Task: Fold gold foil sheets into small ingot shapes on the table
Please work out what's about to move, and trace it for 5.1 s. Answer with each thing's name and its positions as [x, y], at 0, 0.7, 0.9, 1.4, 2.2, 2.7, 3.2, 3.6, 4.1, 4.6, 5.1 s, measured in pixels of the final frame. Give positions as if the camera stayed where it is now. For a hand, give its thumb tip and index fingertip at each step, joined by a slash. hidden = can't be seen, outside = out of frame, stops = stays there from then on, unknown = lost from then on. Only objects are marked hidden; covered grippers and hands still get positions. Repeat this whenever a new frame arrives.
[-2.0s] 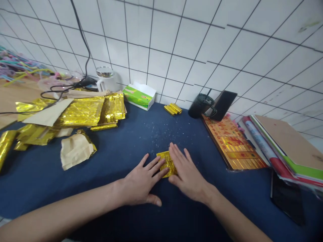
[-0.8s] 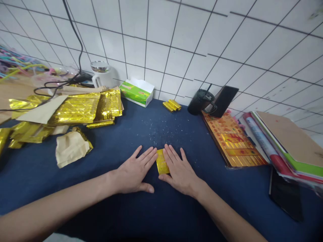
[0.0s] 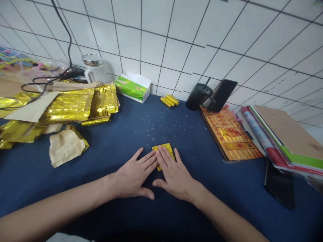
right hand: [154, 182]/[156, 152] [182, 165]/[169, 159] [181, 164]/[168, 159] [158, 203]/[156, 168] [158, 175]/[161, 149] [157, 175]/[158, 150] [169, 150]/[170, 134] [173, 144]/[174, 126] [160, 163]/[155, 142] [145, 143]/[149, 127] [164, 136]/[159, 130]

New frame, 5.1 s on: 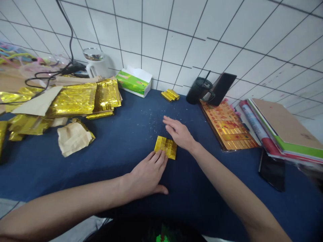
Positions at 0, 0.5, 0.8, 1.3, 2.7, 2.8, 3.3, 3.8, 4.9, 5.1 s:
left hand: [169, 193]/[168, 158] [159, 178]/[163, 155] [174, 198]/[172, 153] [172, 192]/[169, 152] [165, 186]/[167, 152] [165, 187]/[167, 152] [165, 187]/[167, 151] [162, 165]/[166, 152] [165, 156]/[168, 155] [165, 157]/[168, 156]
right hand: [166, 128]/[161, 123] [172, 154]/[165, 142] [172, 152]/[165, 140] [170, 151]/[167, 139] [162, 159]/[161, 138] [166, 156]/[166, 136] [164, 146]/[158, 135] [170, 146]/[165, 142] [177, 157]/[168, 153] [177, 157]/[169, 154]

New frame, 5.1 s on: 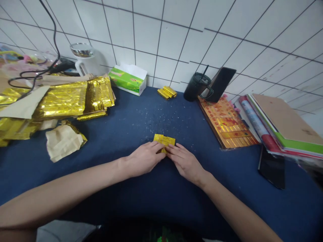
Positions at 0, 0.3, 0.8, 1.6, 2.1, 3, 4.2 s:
left hand: [161, 158]/[165, 156] [158, 146]/[163, 148] [159, 155]/[160, 151] [160, 153]/[160, 151] [159, 153]/[159, 151] [156, 149]/[155, 150] [156, 149]/[158, 151]
right hand: [174, 158]/[165, 155] [174, 158]/[165, 156] [174, 158]/[165, 155] [173, 154]/[167, 155] [172, 151]/[170, 153] stops

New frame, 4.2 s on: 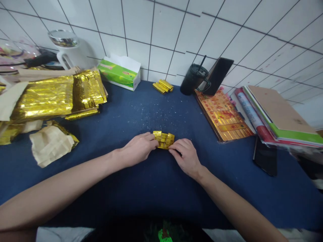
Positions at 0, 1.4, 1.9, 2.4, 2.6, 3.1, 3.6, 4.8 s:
small folded gold foil sheet: [164, 141] [164, 141] [163, 141] [162, 141] [163, 142] [162, 142] [163, 142] [157, 142]
left hand: [154, 146]/[156, 149] [154, 151]/[164, 148] [148, 154]/[157, 149] [144, 155]/[155, 149] [148, 154]/[155, 150] [150, 154]/[156, 151] [153, 151]/[158, 147] [160, 161]/[161, 156]
right hand: [171, 148]/[169, 150] [171, 148]/[168, 150] [172, 152]/[168, 151] [174, 158]/[168, 151] [173, 158]/[168, 151] [172, 156]/[165, 151] [174, 152]/[165, 150] [171, 141]/[164, 141]

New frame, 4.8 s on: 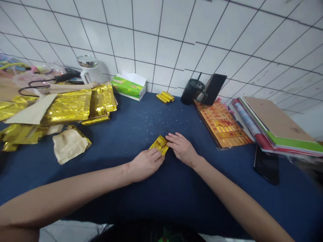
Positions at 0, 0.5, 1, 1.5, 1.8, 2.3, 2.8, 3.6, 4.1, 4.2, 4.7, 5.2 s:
small folded gold foil sheet: [159, 147] [158, 147] [160, 147] [160, 147] [161, 147] [161, 147] [166, 143] [169, 147] [165, 143] [165, 145] [160, 142] [159, 145]
left hand: [162, 163]/[163, 160] [162, 174]/[165, 159] [155, 178]/[167, 158] [155, 180]/[167, 158] [155, 181]/[167, 159] [158, 179]/[167, 160] [156, 159]/[159, 151] [164, 178]/[162, 149] [164, 174]/[160, 149] [164, 176]/[159, 150] [167, 179]/[159, 154] [166, 189]/[162, 161]
right hand: [172, 145]/[166, 145] [169, 149]/[161, 143] [169, 154]/[159, 145] [168, 152]/[159, 144] [167, 148]/[164, 136] [171, 142]/[167, 141] [176, 159]/[168, 153] [171, 171]/[166, 158] [176, 160]/[174, 151] [178, 158]/[175, 149] [169, 163]/[166, 150] [170, 160]/[167, 146]

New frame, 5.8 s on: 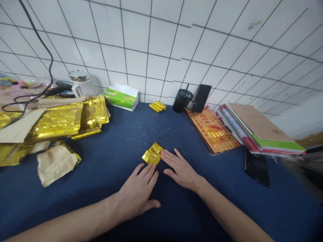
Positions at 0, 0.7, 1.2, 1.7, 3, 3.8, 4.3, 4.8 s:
small folded gold foil sheet: [153, 154] [163, 154] [162, 154] [160, 153] [159, 153] [162, 149] stops
left hand: [161, 205]/[160, 174] [164, 190]/[162, 161] [157, 183]/[157, 160] [157, 170]/[157, 152] [152, 160]/[155, 159] [154, 150]/[157, 154] [156, 155]/[159, 157] [155, 153]/[160, 152]
right hand: [164, 171]/[160, 156] [165, 191]/[162, 171] [167, 187]/[163, 171] [167, 169]/[164, 156] [170, 164]/[164, 160] [171, 152]/[167, 151] [169, 158]/[165, 158] [171, 156]/[166, 154]

